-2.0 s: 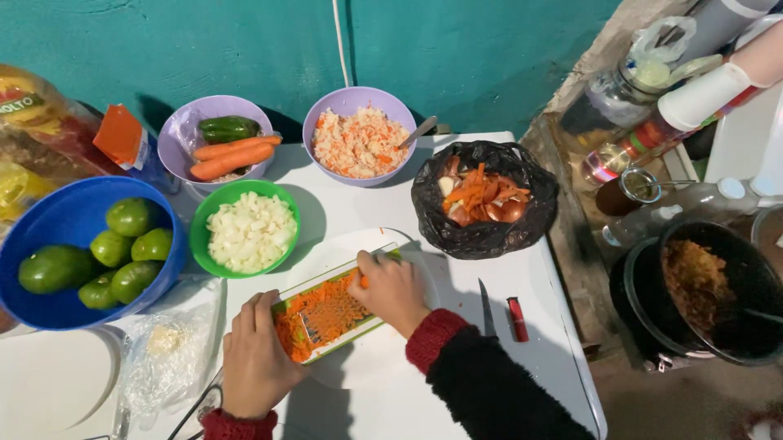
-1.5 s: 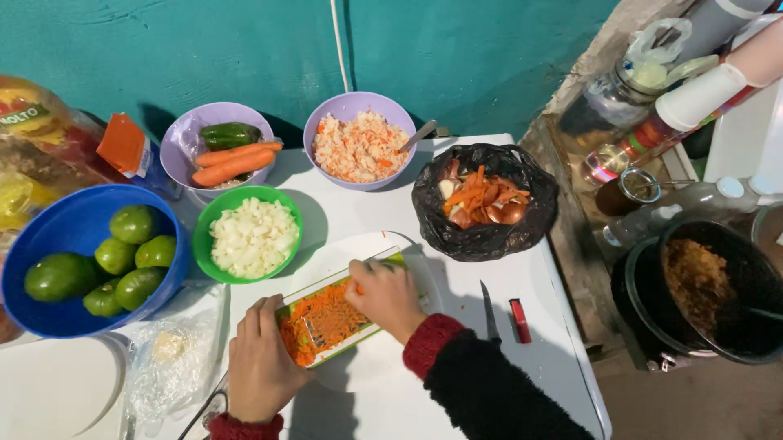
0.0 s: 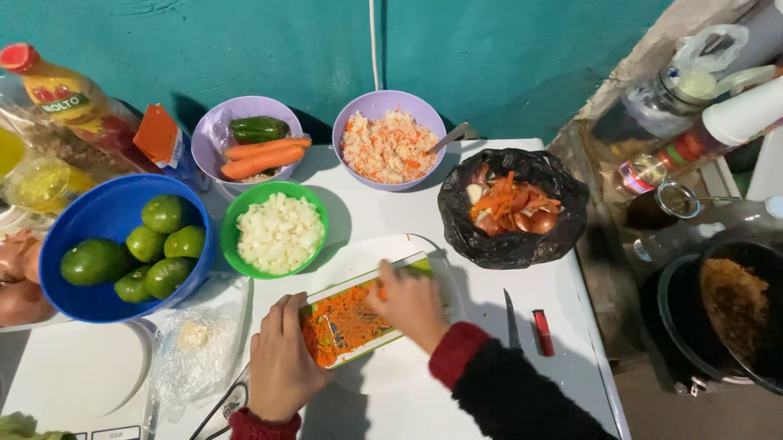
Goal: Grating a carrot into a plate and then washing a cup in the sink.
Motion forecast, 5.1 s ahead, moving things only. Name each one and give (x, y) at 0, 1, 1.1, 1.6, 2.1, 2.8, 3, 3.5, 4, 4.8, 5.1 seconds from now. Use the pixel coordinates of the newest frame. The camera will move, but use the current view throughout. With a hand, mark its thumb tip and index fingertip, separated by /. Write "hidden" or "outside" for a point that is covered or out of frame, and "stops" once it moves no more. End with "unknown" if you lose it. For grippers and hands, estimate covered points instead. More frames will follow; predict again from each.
small carrot piece: (380, 292) (383, 304) (382, 307) (397, 298) (358, 320) (379, 321) (388, 319) (394, 318) (379, 325) stops
right hand: (381, 282)/(391, 272) (370, 302)/(389, 287) (365, 317)/(387, 288) (391, 312)/(395, 291) (357, 338)/(348, 323) (380, 335)/(373, 319) (385, 331)/(379, 313) (387, 331)/(381, 314) (377, 338)/(368, 319) (380, 333)/(373, 314) (379, 331)/(373, 314)

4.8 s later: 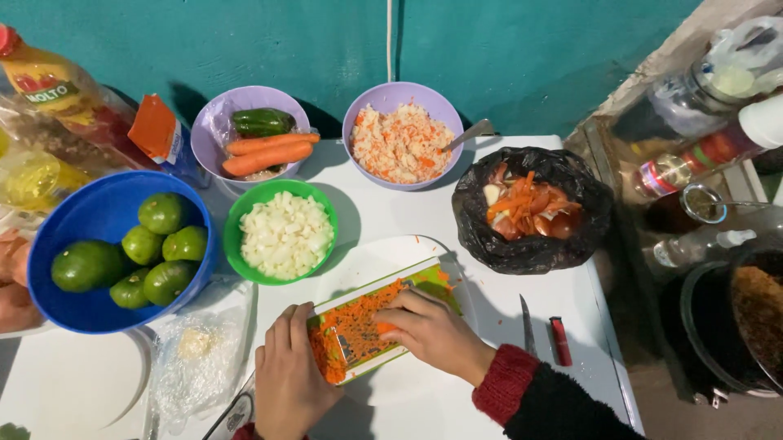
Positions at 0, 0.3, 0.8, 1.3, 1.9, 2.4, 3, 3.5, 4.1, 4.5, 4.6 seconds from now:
small carrot piece: (385, 326) (386, 325) (383, 328) (398, 322) (347, 339) (347, 336) (381, 327) (408, 319) (380, 323) (403, 320) (365, 336)
right hand: (387, 338)/(380, 318) (387, 336)/(380, 317) (397, 335)/(375, 321) (406, 329)/(386, 317) (369, 344)/(346, 330) (367, 344)/(348, 331) (393, 338)/(376, 322) (413, 326)/(395, 311) (387, 336)/(365, 321) (405, 330)/(393, 315) (378, 345)/(359, 332)

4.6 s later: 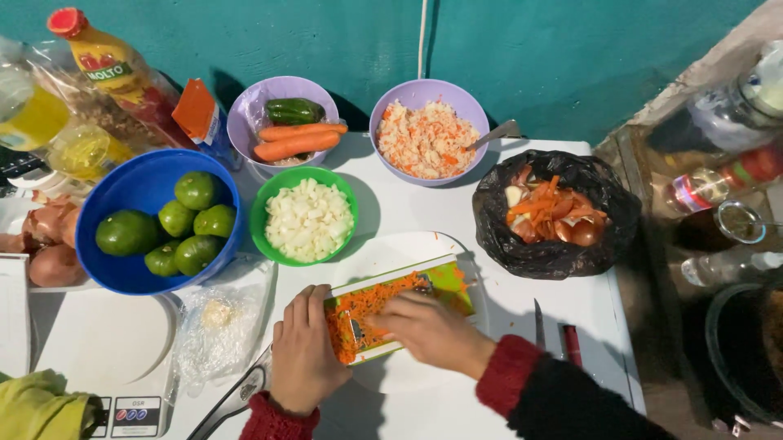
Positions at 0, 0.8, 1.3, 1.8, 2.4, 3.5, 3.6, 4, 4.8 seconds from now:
small carrot piece: (379, 328) (415, 312) (404, 316) (388, 316) (429, 292) (379, 319) (365, 321) (366, 328) (417, 314)
right hand: (391, 338)/(375, 323) (420, 324)/(404, 308) (406, 327)/(393, 310) (394, 326)/(385, 308) (430, 306)/(420, 288) (402, 325)/(385, 315) (387, 329)/(369, 319) (397, 334)/(378, 324) (429, 326)/(410, 320)

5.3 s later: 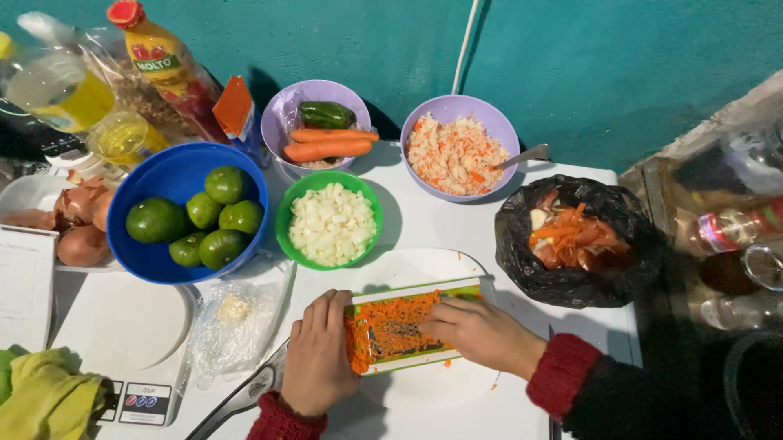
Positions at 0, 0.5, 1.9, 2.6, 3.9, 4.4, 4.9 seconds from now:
small carrot piece: (429, 326) (418, 325) (424, 323) (411, 332) (414, 335) (435, 326) (436, 328)
right hand: (442, 336)/(420, 329) (424, 339)/(410, 330) (428, 339)/(417, 328) (428, 344)/(408, 334) (422, 346)/(413, 333) (432, 336)/(425, 324) (430, 337)/(425, 325)

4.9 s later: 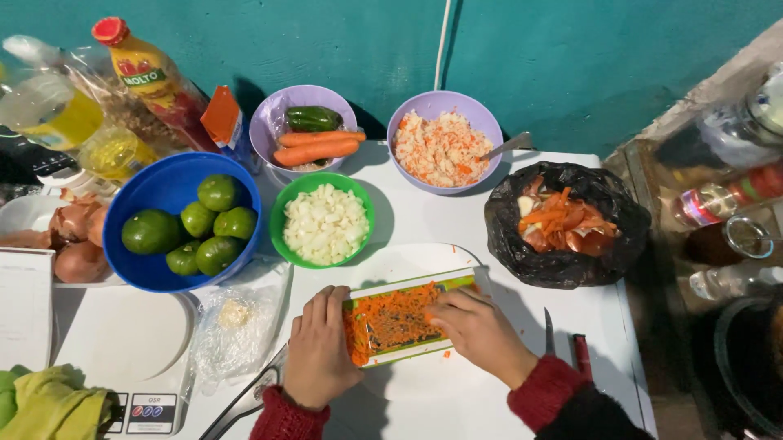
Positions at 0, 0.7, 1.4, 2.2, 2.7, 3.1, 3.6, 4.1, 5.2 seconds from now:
green and white box grater: (399, 319) (404, 318) (401, 316) (406, 315) (394, 312) (392, 313) (393, 314) (357, 331) (382, 331)
small carrot piece: (432, 317) (385, 323) (433, 309) (468, 293) hidden hidden hidden hidden hidden
left hand: (356, 364)/(347, 283) (354, 364)/(348, 283) (354, 364)/(347, 281) (356, 362)/(344, 279) (356, 353)/(297, 291) (311, 357)/(270, 333) (280, 342)/(292, 327) (302, 363)/(278, 343) (396, 380)/(350, 341)
right hand: (427, 326)/(421, 314) (396, 331)/(390, 321) (437, 319)/(432, 301) (478, 299)/(470, 283) (562, 276)/(538, 270) (475, 320)/(473, 299) (473, 324)/(473, 298) (444, 311)/(428, 311) (473, 281)/(440, 290)

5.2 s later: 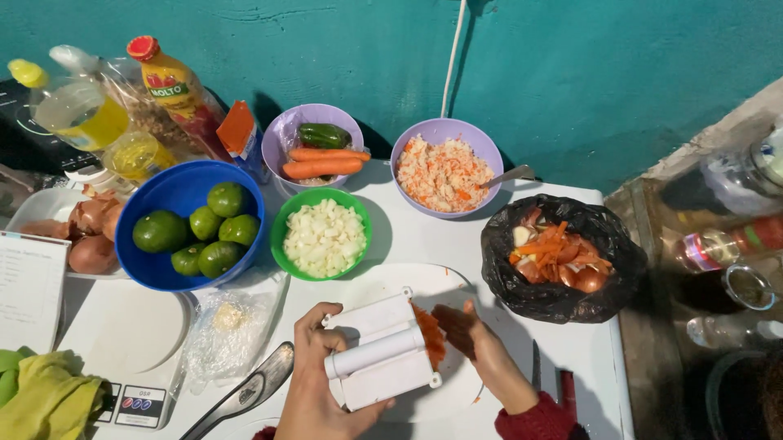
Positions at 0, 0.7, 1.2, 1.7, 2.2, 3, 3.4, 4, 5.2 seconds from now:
green and white box grater: (379, 350) (373, 353) (361, 357) (354, 365) (357, 369) (359, 367) (359, 370) (360, 370) (350, 379)
left hand: (390, 399)/(347, 357) (388, 401)/(355, 354) (371, 404)/(334, 368) (367, 408)/(318, 375) (368, 411)/(319, 378) (362, 415)/(310, 381) (359, 416)/(309, 386) (358, 416)/(308, 387) (273, 406)/(261, 418)
right hand: (472, 304)/(439, 310) (465, 332)/(415, 307) (463, 335)/(439, 337) (442, 352)/(409, 337) (453, 328)/(408, 318) (439, 353)/(429, 318) (428, 366)/(425, 320) (435, 402)/(431, 317) (467, 380)/(465, 355)

